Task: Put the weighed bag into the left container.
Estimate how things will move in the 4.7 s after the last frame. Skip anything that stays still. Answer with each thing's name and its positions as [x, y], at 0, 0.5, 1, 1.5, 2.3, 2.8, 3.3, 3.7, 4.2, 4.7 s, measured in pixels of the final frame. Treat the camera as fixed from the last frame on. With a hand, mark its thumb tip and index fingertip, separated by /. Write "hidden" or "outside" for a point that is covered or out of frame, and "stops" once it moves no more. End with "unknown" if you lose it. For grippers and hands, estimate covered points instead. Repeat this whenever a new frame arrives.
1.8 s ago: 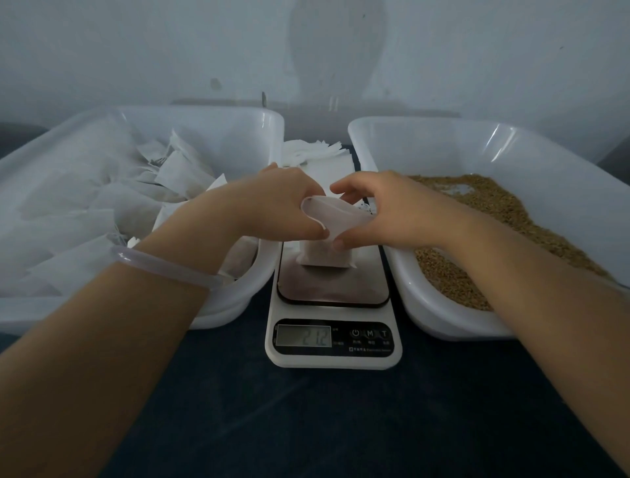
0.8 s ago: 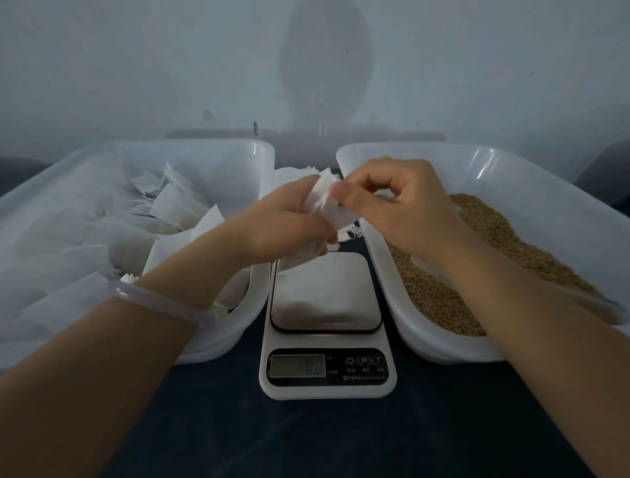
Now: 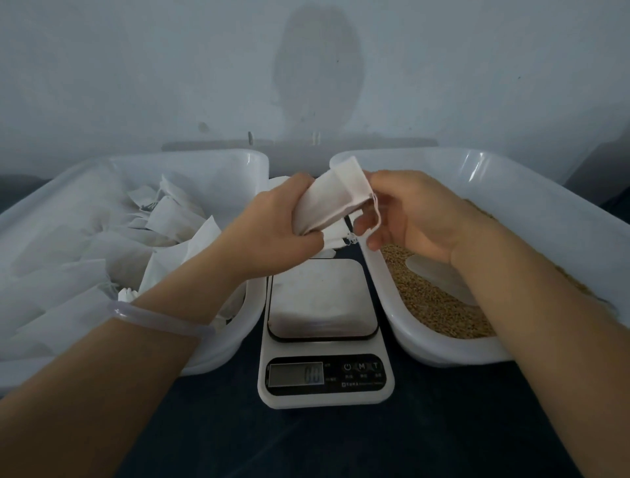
white drawstring filter bag: [330, 200] [335, 211] [321, 192] [318, 189] [310, 187] [313, 190] [313, 190] [315, 191] [332, 197] [435, 218]
clear plastic scoop: [445, 278] [445, 278] [445, 278] [458, 219] [462, 272] [485, 276] [506, 264] [523, 245] [533, 241] [598, 167]
left hand: [314, 230]/[313, 208] [315, 245]/[325, 200] [325, 226]/[320, 216] [324, 223]/[325, 201] [325, 221]/[320, 203] [322, 225]/[320, 205] [322, 225]/[320, 208] [323, 225]/[320, 209] [345, 232]/[351, 195] [435, 242]/[429, 211]
right hand: [346, 186]/[336, 199] [342, 213]/[329, 203] [475, 225]/[466, 209] [496, 250]/[507, 231] [514, 282]/[508, 266] [527, 278]/[502, 253] [561, 265]/[536, 232] [580, 245]/[557, 219] [596, 251]/[563, 226] outside/[626, 138]

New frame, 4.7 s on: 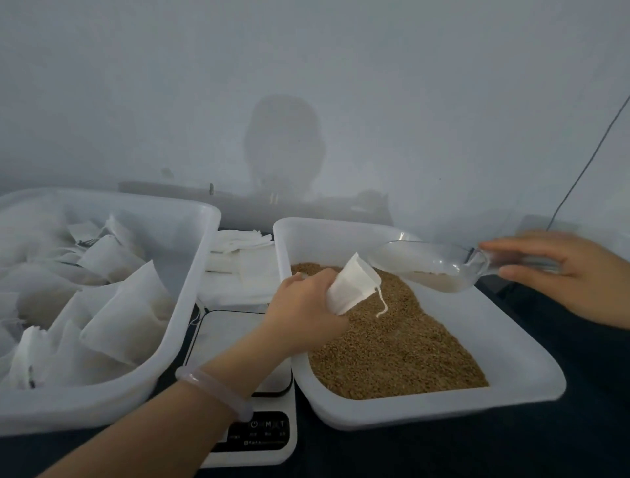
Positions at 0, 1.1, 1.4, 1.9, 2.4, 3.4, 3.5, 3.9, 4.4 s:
white drawstring filter bag: [349, 287] [335, 265] [296, 236] [221, 268] [234, 318] [241, 316] stops
clear plastic scoop: [443, 265] [428, 292] [391, 353] [320, 342] stops
left hand: [347, 307]/[346, 280] [343, 295]/[337, 273] [319, 286]/[314, 264] [238, 316]/[248, 295] [242, 309]/[233, 300] [242, 321]/[252, 286] [243, 323]/[253, 283] [243, 316]/[251, 283] [242, 314]/[249, 278]
right hand: [499, 267]/[472, 245] [478, 293]/[460, 277] [412, 356]/[404, 341] [230, 273]/[233, 244] [238, 309]/[255, 310] [228, 336]/[244, 298] [227, 339]/[241, 292] [229, 339]/[240, 291] [238, 330]/[247, 302]

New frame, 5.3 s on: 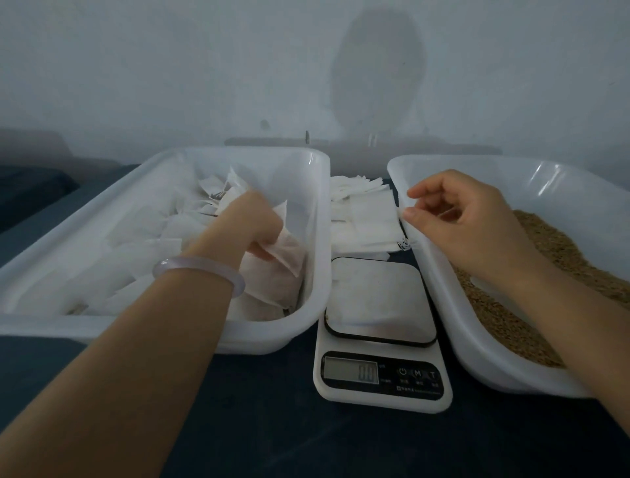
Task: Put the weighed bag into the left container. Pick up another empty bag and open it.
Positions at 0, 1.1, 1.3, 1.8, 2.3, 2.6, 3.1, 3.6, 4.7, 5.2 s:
white drawstring filter bag: [282, 248] [258, 231] stops
white drawstring filter bag: [372, 212] [372, 212] [352, 209] [383, 214] [387, 211] [385, 212] [365, 185] [356, 177] [356, 180] [372, 185]
flat empty white filter bag: hidden hidden hidden [385, 285] [385, 285] [385, 285] [385, 285] [374, 277] [387, 212] [387, 212]
left hand: [269, 233]/[271, 230] [334, 208]/[334, 205] [335, 208]/[333, 202] [388, 222]/[372, 222] [378, 210]/[357, 226] [376, 218]/[371, 219] [358, 199]/[351, 194] [352, 189]/[342, 185] [349, 185]/[332, 184] [362, 200]/[349, 186]
right hand: [403, 209]/[406, 197] [367, 229]/[364, 226] [369, 208]/[368, 205] [392, 193]/[385, 206] [396, 211]/[414, 192] [409, 186]/[391, 211] [420, 219]/[409, 205] [392, 277]/[380, 276] [403, 131]/[390, 131] [382, 186]/[373, 189]

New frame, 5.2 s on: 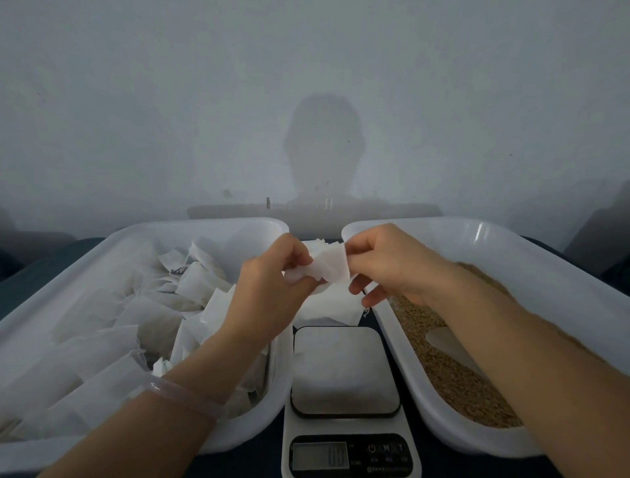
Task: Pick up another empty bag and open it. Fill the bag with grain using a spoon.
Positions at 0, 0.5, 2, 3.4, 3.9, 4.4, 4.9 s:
white drawstring filter bag: [325, 264] [348, 275] [328, 282] [346, 274] [455, 288] [464, 303] [460, 306]
clear plastic scoop: [456, 349] [456, 349] [490, 303] [503, 332] [595, 255] [549, 254] [537, 249]
left hand: [318, 275]/[303, 268] [316, 280]/[321, 272] [358, 303]/[345, 271] [386, 299]/[361, 259] [484, 316]/[452, 279] [501, 326]/[450, 287] [486, 321]/[447, 287]
right hand: [334, 262]/[326, 265] [338, 285]/[338, 283] [514, 335]/[520, 316] [545, 344]/[521, 325] outside/[611, 228] [616, 238]/[556, 221] [604, 233]/[554, 209]

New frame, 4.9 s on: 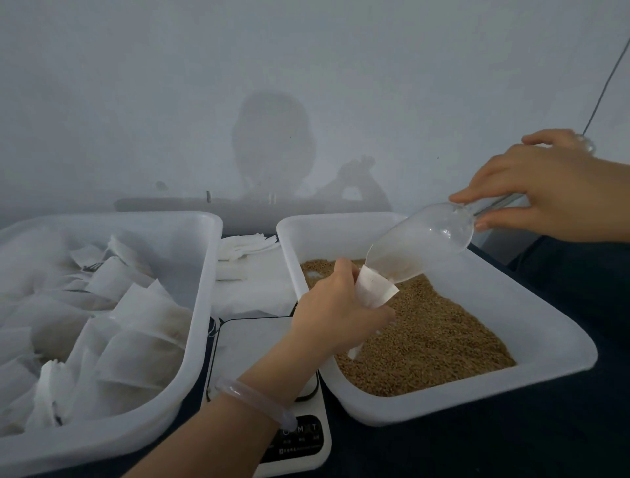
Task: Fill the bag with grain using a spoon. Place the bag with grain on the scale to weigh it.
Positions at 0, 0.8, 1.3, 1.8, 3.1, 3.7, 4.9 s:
white drawstring filter bag: [373, 292] [360, 281] [368, 289] [363, 285] [258, 290] [254, 321] [251, 319]
clear plastic scoop: [433, 238] [431, 312] [429, 242] [426, 262] [365, 339] stops
left hand: [394, 305]/[362, 275] [378, 297]/[358, 276] [384, 301]/[357, 276] [381, 291]/[357, 277] [268, 290]/[257, 270] [262, 297]/[254, 293] [252, 303]/[256, 290]
right hand: [477, 222]/[446, 202] [466, 313]/[446, 295] [475, 226]/[447, 207] [474, 271]/[449, 253] [255, 302]/[272, 291] [267, 307]/[277, 304] [258, 319]/[262, 295]

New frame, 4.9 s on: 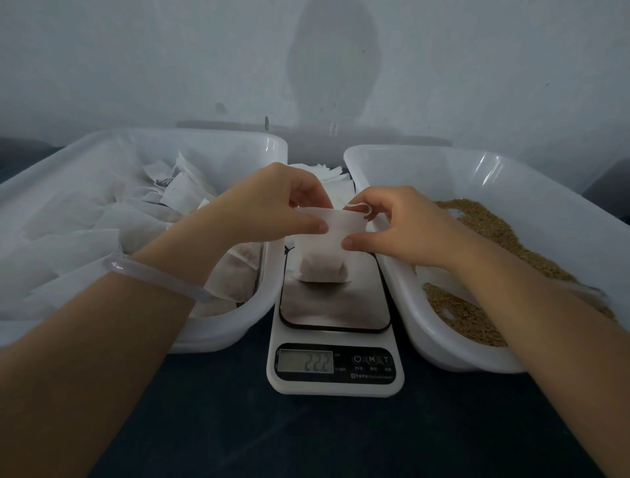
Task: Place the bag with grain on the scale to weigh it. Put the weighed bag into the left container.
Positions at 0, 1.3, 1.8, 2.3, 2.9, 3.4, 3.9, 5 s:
white drawstring filter bag: [327, 244] [341, 198] [343, 188] [341, 188] [334, 185] [401, 173] [473, 201] [398, 159]
clear plastic scoop: [453, 283] [453, 283] [453, 283] [471, 254] [461, 272] [555, 209] outside [495, 272]
left hand: [328, 229]/[333, 215] [356, 250]/[359, 182] [347, 229]/[342, 203] [343, 227]/[340, 204] [340, 225]/[336, 203] [405, 217]/[393, 189] [479, 234]/[461, 209] [418, 189]/[415, 196]
right hand: [335, 245]/[341, 220] [352, 188]/[339, 155] [495, 285]/[481, 260] [505, 264]/[502, 254] [494, 283]/[486, 263] [590, 236]/[580, 202] outside [527, 277]/[529, 267]

